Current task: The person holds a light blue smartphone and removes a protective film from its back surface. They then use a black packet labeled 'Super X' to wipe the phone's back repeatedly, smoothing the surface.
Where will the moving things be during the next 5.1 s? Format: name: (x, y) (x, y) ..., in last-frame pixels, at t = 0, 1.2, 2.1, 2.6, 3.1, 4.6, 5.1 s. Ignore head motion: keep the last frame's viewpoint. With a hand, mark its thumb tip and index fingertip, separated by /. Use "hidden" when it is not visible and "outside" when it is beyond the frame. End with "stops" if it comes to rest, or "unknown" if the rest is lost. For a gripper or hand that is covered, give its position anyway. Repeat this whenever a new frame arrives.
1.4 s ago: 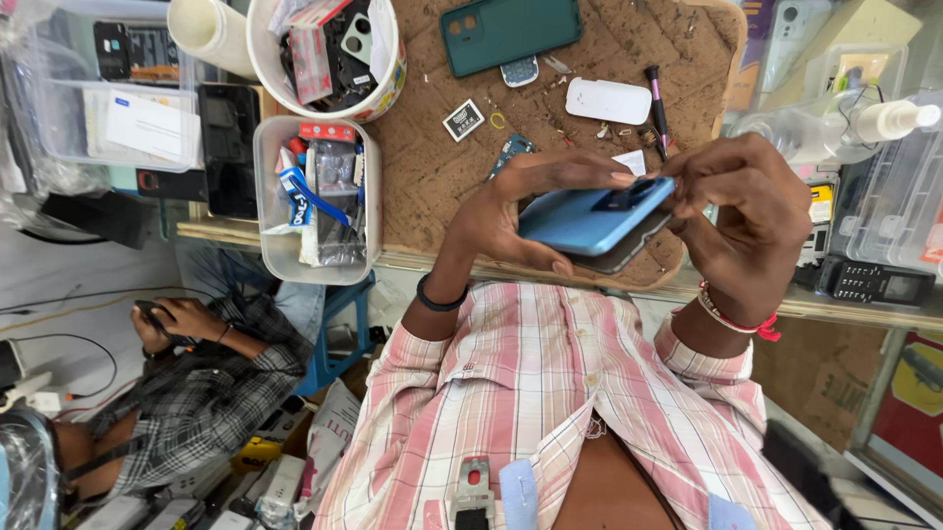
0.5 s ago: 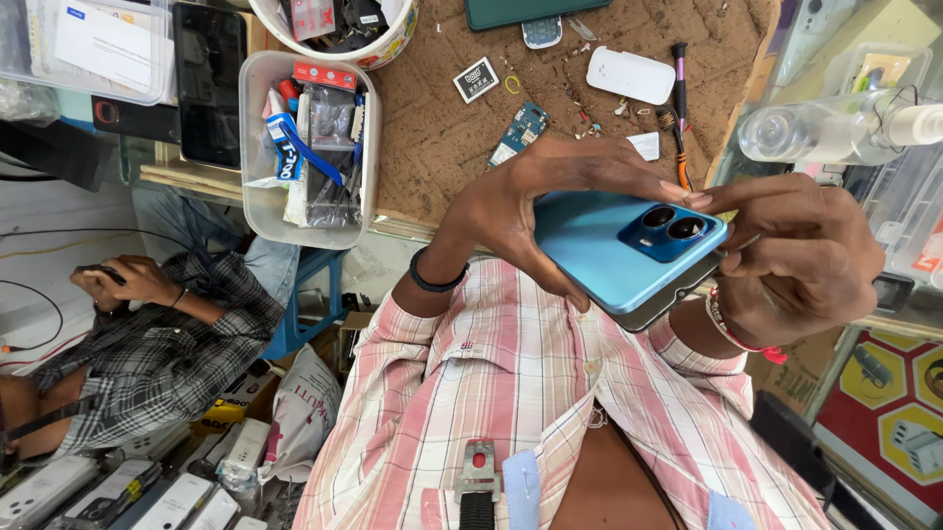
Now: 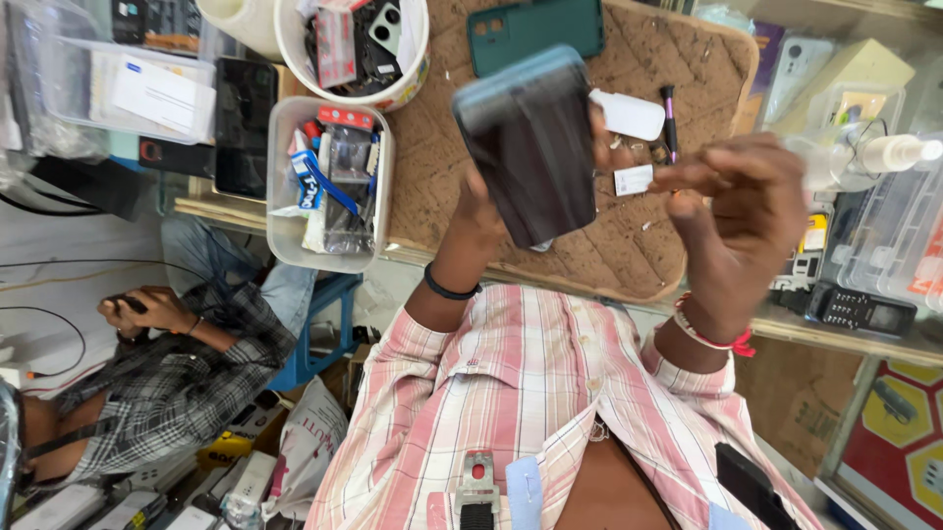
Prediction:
light blue smartphone: (528, 144) (557, 142) (519, 173) (502, 198) (497, 280) (515, 219) (467, 219)
left hand: (471, 182)/(587, 98) (476, 102)/(546, 41) (447, 138)/(520, 112) (403, 202)/(501, 141) (404, 345)/(437, 236) (456, 244)/(511, 161) (398, 214)/(466, 168)
right hand: (669, 202)/(713, 165) (631, 192)/(558, 166) (579, 240)/(589, 213) (588, 265)/(600, 253) (589, 280)/(597, 269) (565, 260)/(566, 250) (539, 244)/(537, 231)

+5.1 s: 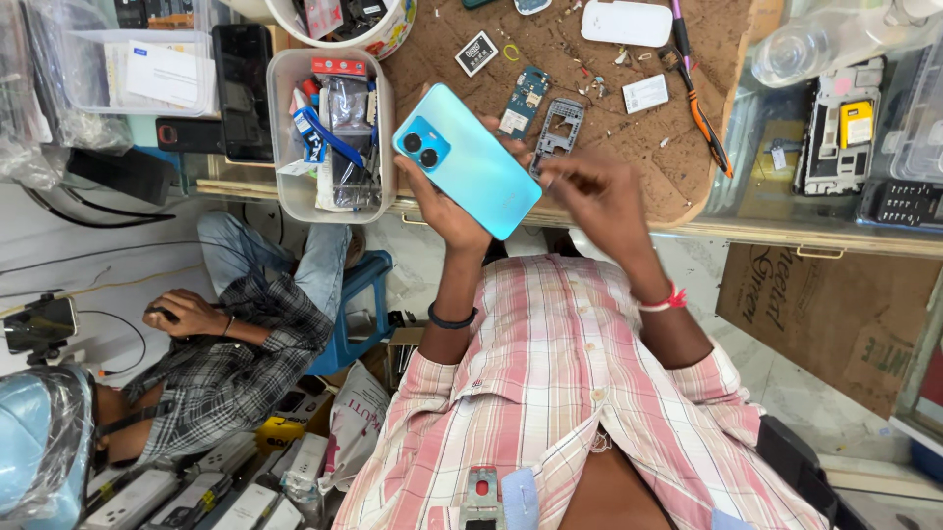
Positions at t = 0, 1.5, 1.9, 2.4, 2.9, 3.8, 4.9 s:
light blue smartphone: (467, 162) (509, 65) (490, 2) (503, 19) (502, 30) (529, 72) (512, 42)
left hand: (396, 164)/(461, 108) (430, 28)/outside outside outside (402, 24)/outside (434, 115)/(579, 23) (410, 73)/(550, 8)
right hand: (547, 181)/(544, 167) (666, 39)/(661, 30) (599, 93)/(596, 69) (594, 112)/(599, 102) (619, 90)/(621, 90) (627, 98)/(640, 86) (628, 109)/(630, 94)

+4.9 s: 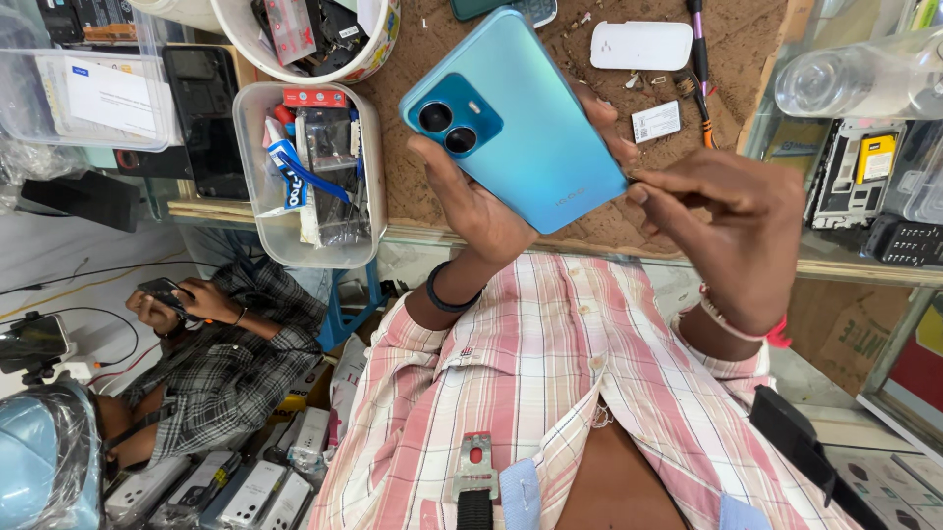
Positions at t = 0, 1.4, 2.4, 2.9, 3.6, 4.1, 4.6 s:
light blue smartphone: (514, 122) (515, 162) (533, 158) (531, 148) (524, 141) (519, 129) (513, 122)
left hand: (404, 154)/(557, 94) (409, 237)/(516, 96) (433, 230)/(583, 124) (425, 201)/(586, 121) (416, 208)/(564, 98) (411, 173)/(577, 110) (395, 162)/(562, 94)
right hand: (637, 191)/(639, 177) (640, 187)/(682, 179) (660, 179)/(682, 164) (657, 184)/(678, 158) (651, 179)/(666, 170) (647, 186)/(659, 168) (646, 184)/(659, 165)

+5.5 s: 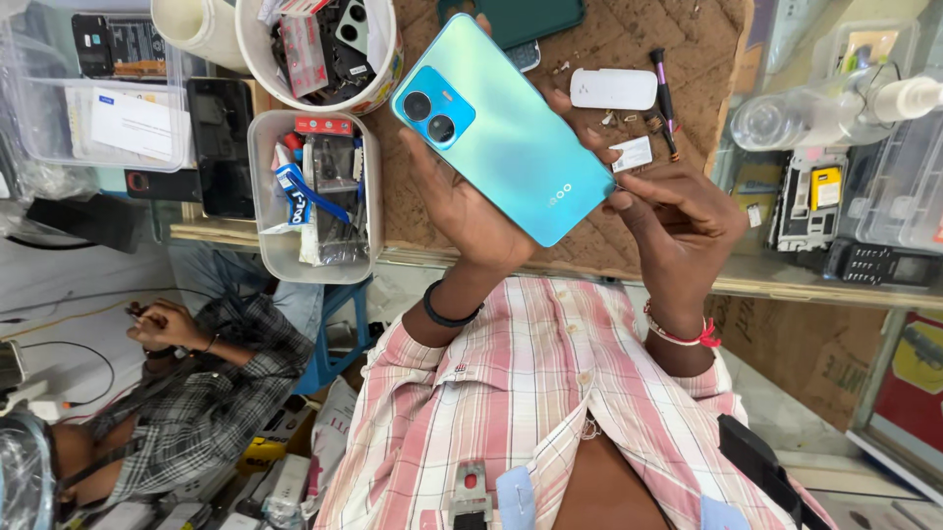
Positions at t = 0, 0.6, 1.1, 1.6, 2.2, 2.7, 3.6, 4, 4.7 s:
light blue smartphone: (502, 130) (517, 144) (506, 153) (510, 164) (530, 149) (532, 132) (531, 139) (547, 241) (575, 261)
left hand: (401, 137)/(500, 62) (413, 180)/(493, 55) (405, 196)/(480, 65) (412, 212)/(493, 76) (438, 203)/(524, 58) (424, 168)/(536, 37) (451, 170)/(532, 85) (547, 210)/(595, 175) (550, 231)/(616, 203)
right hand: (619, 192)/(627, 177) (630, 189)/(646, 171) (619, 193)/(632, 178) (623, 190)/(636, 178) (637, 177)/(646, 166) (643, 190)/(646, 173) (612, 178)/(611, 166) (632, 205)/(628, 193) (637, 224)/(650, 205)

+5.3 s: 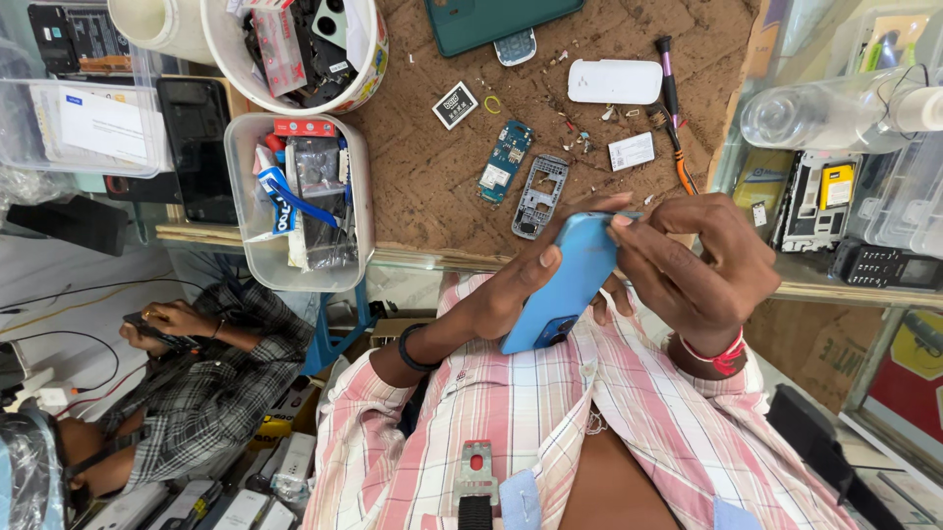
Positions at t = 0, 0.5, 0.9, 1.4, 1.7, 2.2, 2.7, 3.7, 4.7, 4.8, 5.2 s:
light blue smartphone: (563, 283) (563, 288) (570, 299) (593, 336) (593, 357) (573, 378) (577, 386) (597, 397) (587, 400) stops
left hand: (550, 249)/(613, 197) (543, 255)/(614, 202) (566, 274)/(630, 218) (588, 321)/(647, 249) (571, 337)/(639, 264) (550, 358)/(615, 300) (572, 368)/(625, 318) (603, 379)/(642, 334) (583, 381)/(630, 345) (585, 382)/(631, 344) (598, 389)/(642, 347)
right hand: (616, 236)/(626, 215) (619, 242)/(631, 224) (626, 249)/(638, 227) (663, 293)/(658, 266) (685, 314)/(656, 291) (627, 336)/(631, 328) (630, 339)/(637, 337) (658, 360)/(651, 342) (639, 356)/(649, 350) stops

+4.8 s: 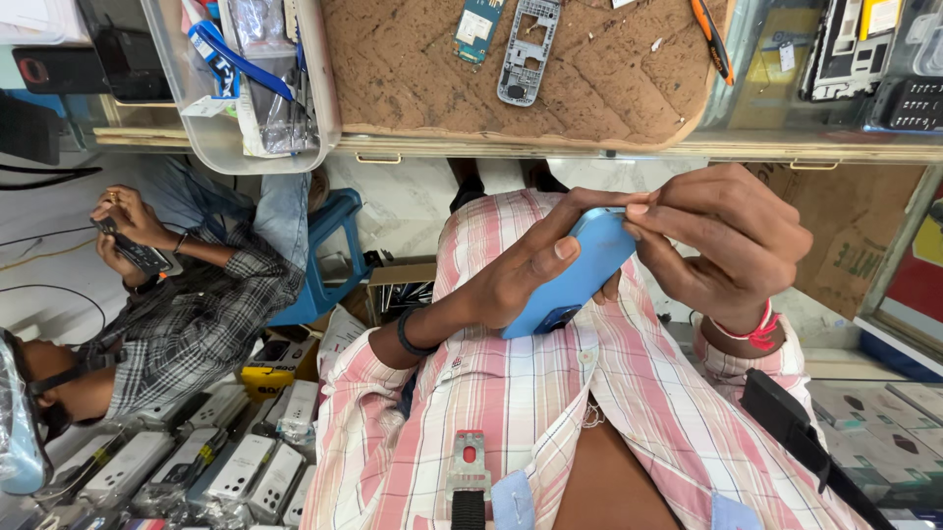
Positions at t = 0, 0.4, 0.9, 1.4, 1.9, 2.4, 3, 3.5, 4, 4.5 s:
light blue smartphone: (575, 272) (578, 273) (584, 272) (601, 263) (602, 273) (586, 279) (579, 260) (570, 259) (566, 262) (534, 244)
left hand: (570, 242)/(626, 207) (585, 247)/(638, 208) (588, 249)/(644, 208) (604, 255)/(649, 211) (609, 258)/(651, 223) (599, 247)/(649, 224) (571, 214)/(569, 186) (557, 202)/(556, 185) (544, 205)/(544, 188) (498, 187)/(503, 171)
right hand: (632, 221)/(645, 202) (634, 215)/(645, 205) (640, 229)/(651, 214) (664, 238)/(663, 218) (680, 236)/(665, 219) (682, 228)/(655, 220) (617, 187)/(605, 174) (584, 185)/(566, 175) (572, 195)/(551, 187) (532, 154)/(508, 139)

